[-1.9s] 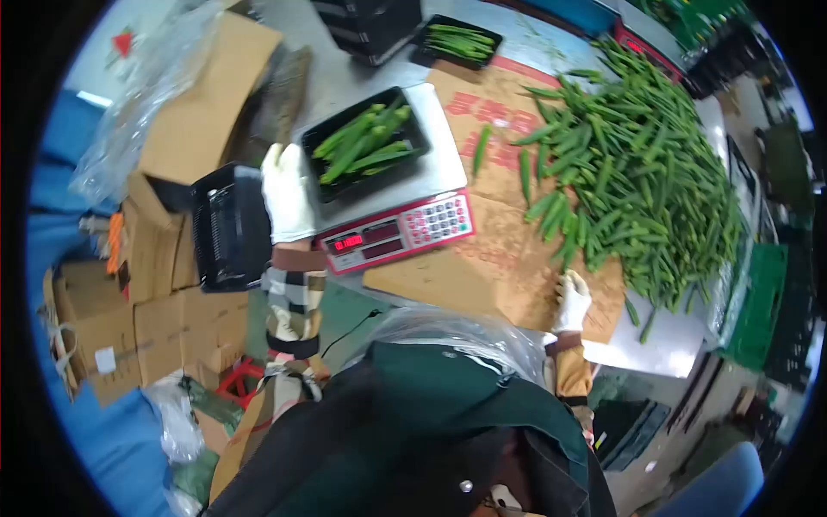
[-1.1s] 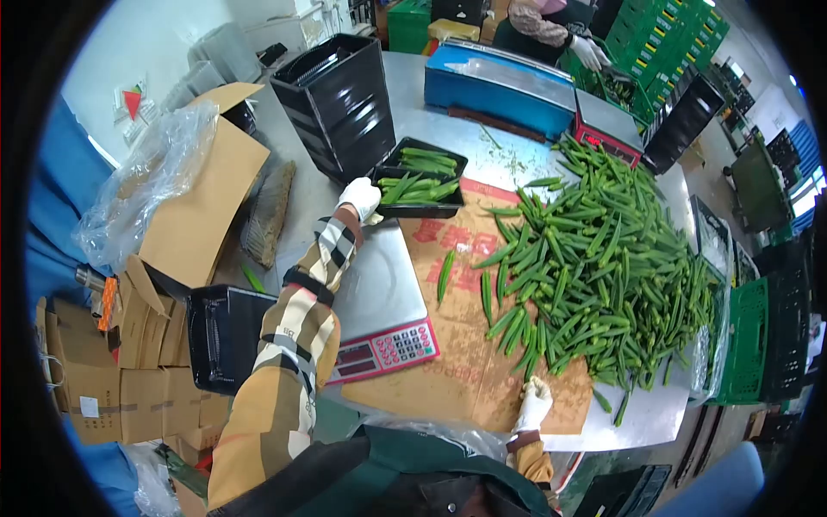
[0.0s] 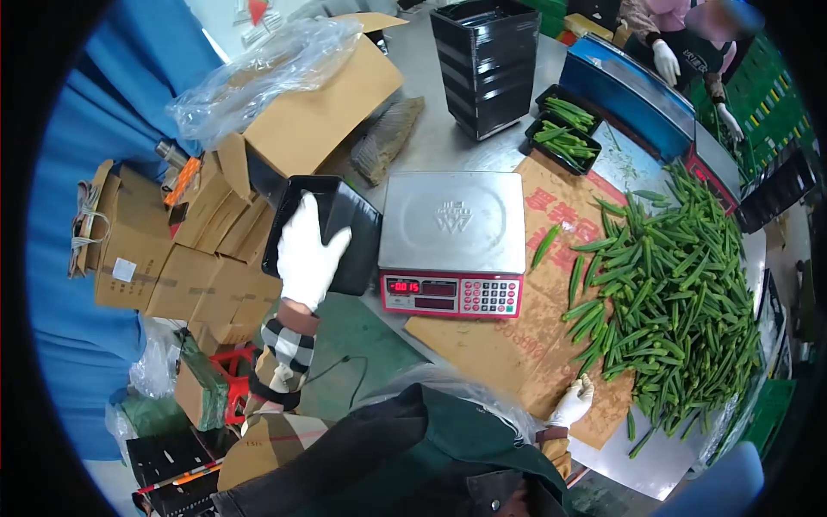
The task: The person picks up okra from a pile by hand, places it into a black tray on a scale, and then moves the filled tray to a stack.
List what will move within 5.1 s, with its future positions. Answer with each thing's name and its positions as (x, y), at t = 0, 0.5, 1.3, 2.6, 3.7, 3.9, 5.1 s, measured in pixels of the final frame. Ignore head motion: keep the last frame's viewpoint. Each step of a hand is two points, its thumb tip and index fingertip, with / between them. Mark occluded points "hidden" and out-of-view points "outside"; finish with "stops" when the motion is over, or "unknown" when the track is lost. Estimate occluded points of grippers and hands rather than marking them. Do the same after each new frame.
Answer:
black plastic tray: (323, 233) (305, 202) (440, 211) (418, 217) stops
bunch of green okra: hidden hidden hidden hidden (571, 368) (582, 391) (595, 403)
left hand: (339, 232)/(310, 195) (319, 217)/(309, 203) (456, 253)/(467, 225) (525, 382)/(551, 367) (537, 349)/(557, 319) (536, 335)/(551, 302) (581, 329)/(583, 316)
right hand: (576, 382)/(580, 376) (574, 385)/(582, 376) (616, 386)/(628, 383) (581, 397)/(602, 386) (563, 369)/(573, 365) (580, 382)/(580, 376) (584, 400)/(599, 400)

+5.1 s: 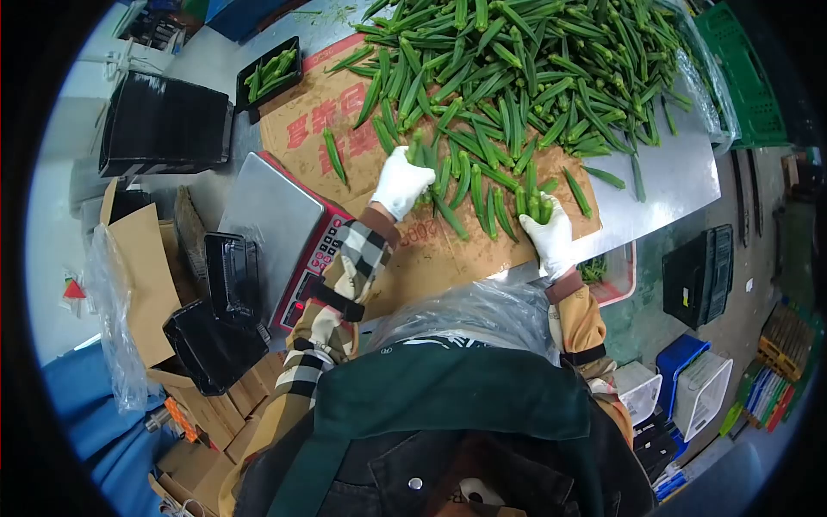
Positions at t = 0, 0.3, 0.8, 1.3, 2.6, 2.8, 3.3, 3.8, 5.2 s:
black plastic tray: (233, 277) (233, 277) (233, 277) (233, 277) (233, 277) (233, 277) (233, 277) (246, 214) (245, 216)
bunch of green okra: (536, 204) (521, 216) (497, 234) (583, 173) hidden hidden hidden hidden hidden
bunch of green okra: (419, 155) (438, 183) (449, 184) (432, 146) (196, 285) (219, 272) (225, 275) (245, 211) (242, 215)
left hand: (433, 174)/(425, 159) (436, 205)/(430, 188) (449, 210)/(440, 193) (439, 164)/(418, 144) (198, 315)/(191, 257) (220, 281)/(198, 257) (204, 314)/(187, 311) (231, 252)/(215, 234) (192, 301)/(184, 292)
right hand: (522, 215)/(538, 196) (506, 227)/(526, 202) (485, 243)/(498, 215) (567, 186)/(577, 162) (241, 349)/(208, 296) (263, 307)/(247, 266) (505, 222)/(530, 188) (500, 204)/(505, 197) (484, 201)/(479, 197)

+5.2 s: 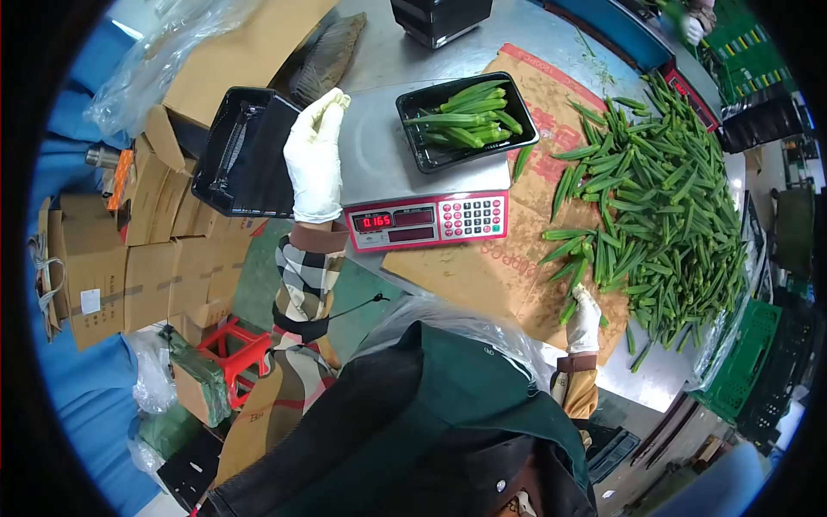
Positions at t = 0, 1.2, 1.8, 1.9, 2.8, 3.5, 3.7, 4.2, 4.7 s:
black plastic tray: (467, 121) (467, 121) (475, 120) (470, 120) (540, 37) stops
black plastic tray: hidden hidden (262, 149) (262, 149) (262, 149) (241, 139) (270, 69) (412, 147) (412, 147)
bunch of green okra: (467, 119) (467, 119) (475, 115) (471, 115) (540, 37) stops
bunch of green okra: hidden hidden hidden hidden hidden hidden hidden (607, 271) (589, 260)
left hand: (340, 111)/(337, 94) (374, 76)/(370, 65) (433, 136)/(420, 95) (421, 142)/(407, 121) (520, 35)/(503, 18) (229, 126)/(234, 127) (271, 109)/(268, 100) (555, 247)/(572, 212) (556, 273)/(577, 229)
right hand: (577, 290)/(574, 284) (524, 301)/(525, 287) (531, 299)/(532, 285) (537, 303)/(539, 291) (546, 305)/(548, 296) (534, 311)/(540, 300) (546, 314)/(549, 304) (623, 268)/(642, 267) (600, 278)/(631, 269)

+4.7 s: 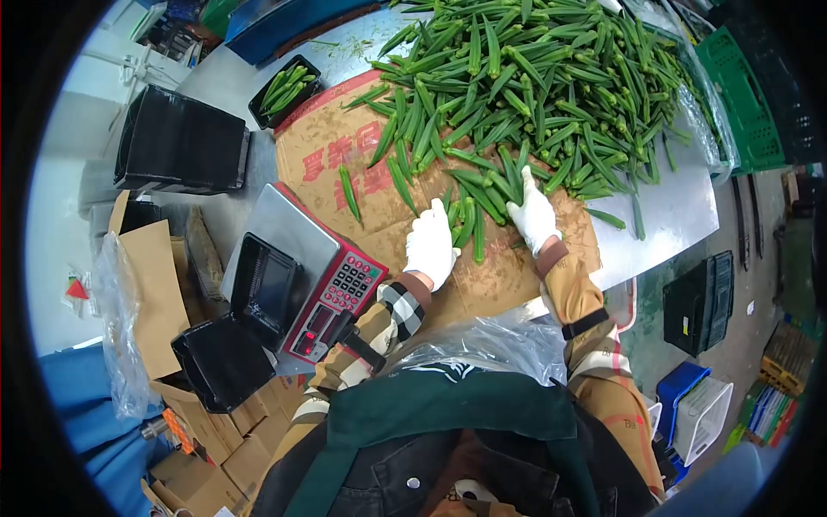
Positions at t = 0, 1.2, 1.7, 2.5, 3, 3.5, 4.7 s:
bunch of green okra: (461, 220) (483, 213) (469, 227) (448, 247) (359, 262) (230, 303) (245, 298)
bunch of green okra: (512, 177) (532, 193) (535, 242) (510, 241) (408, 253) hidden hidden
left hand: (456, 251)/(434, 202) (470, 199)/(478, 187) (450, 218)/(457, 211) (458, 275)/(454, 251) (383, 299)/(366, 236) (242, 320)/(225, 280) (228, 328)/(225, 322)
right hand: (509, 208)/(532, 166) (526, 206)/(542, 186) (539, 249)/(539, 227) (500, 257)/(498, 249) (386, 277)/(382, 262) (227, 303)/(241, 287) (458, 264)/(447, 265)

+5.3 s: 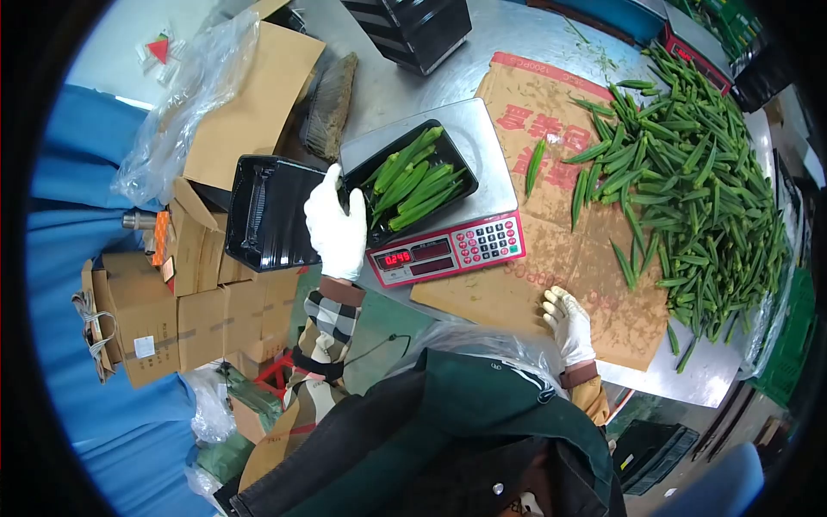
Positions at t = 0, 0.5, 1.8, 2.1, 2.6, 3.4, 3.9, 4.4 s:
green okra pod: hidden (367, 149) (551, 298) (551, 305) (559, 308) (563, 314) stops
green okra pod: hidden hidden (463, 214) (542, 267) (552, 275) (561, 279) (569, 279) (562, 274)
left hand: (357, 191)/(336, 167) (380, 179)/(368, 172) (451, 217)/(474, 196) (527, 275)/(531, 257) (430, 186)/(427, 173) (425, 174)/(423, 161) (429, 175)/(429, 164) (446, 175)/(465, 178)
right hand: (566, 294)/(554, 288) (570, 293)/(558, 286) (546, 284)/(534, 270) (537, 293)/(532, 275) (554, 292)/(545, 280) (563, 294)/(553, 284) (569, 297)/(560, 285) (561, 300)/(556, 282)

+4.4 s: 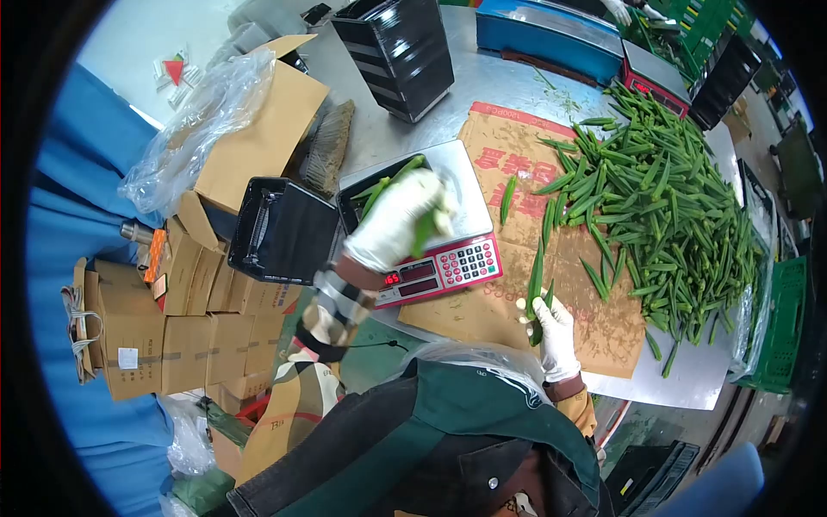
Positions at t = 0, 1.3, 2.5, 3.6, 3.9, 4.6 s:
black plastic tray: (388, 202) (388, 202) (507, 108) (502, 91) stops
black plastic tray: (277, 230) (277, 230) (277, 230) (256, 215) (334, 185) (419, 201)
bunch of green okra: (384, 189) (384, 189) (505, 107) (501, 91) stops
green okra pod: (543, 313) (586, 347) (582, 354) (566, 344) (564, 349) (625, 299)
left hand: (435, 181)/(449, 188) (515, 278)/(518, 256) (486, 116)/(485, 109) (257, 207)/(266, 209) (360, 201)/(358, 196) (601, 175)/(582, 150)
right hand: (536, 301)/(531, 288) (587, 353)/(586, 352) (573, 356)/(580, 348) (557, 349)/(565, 332) (555, 354)/(563, 342) (618, 297)/(618, 291)

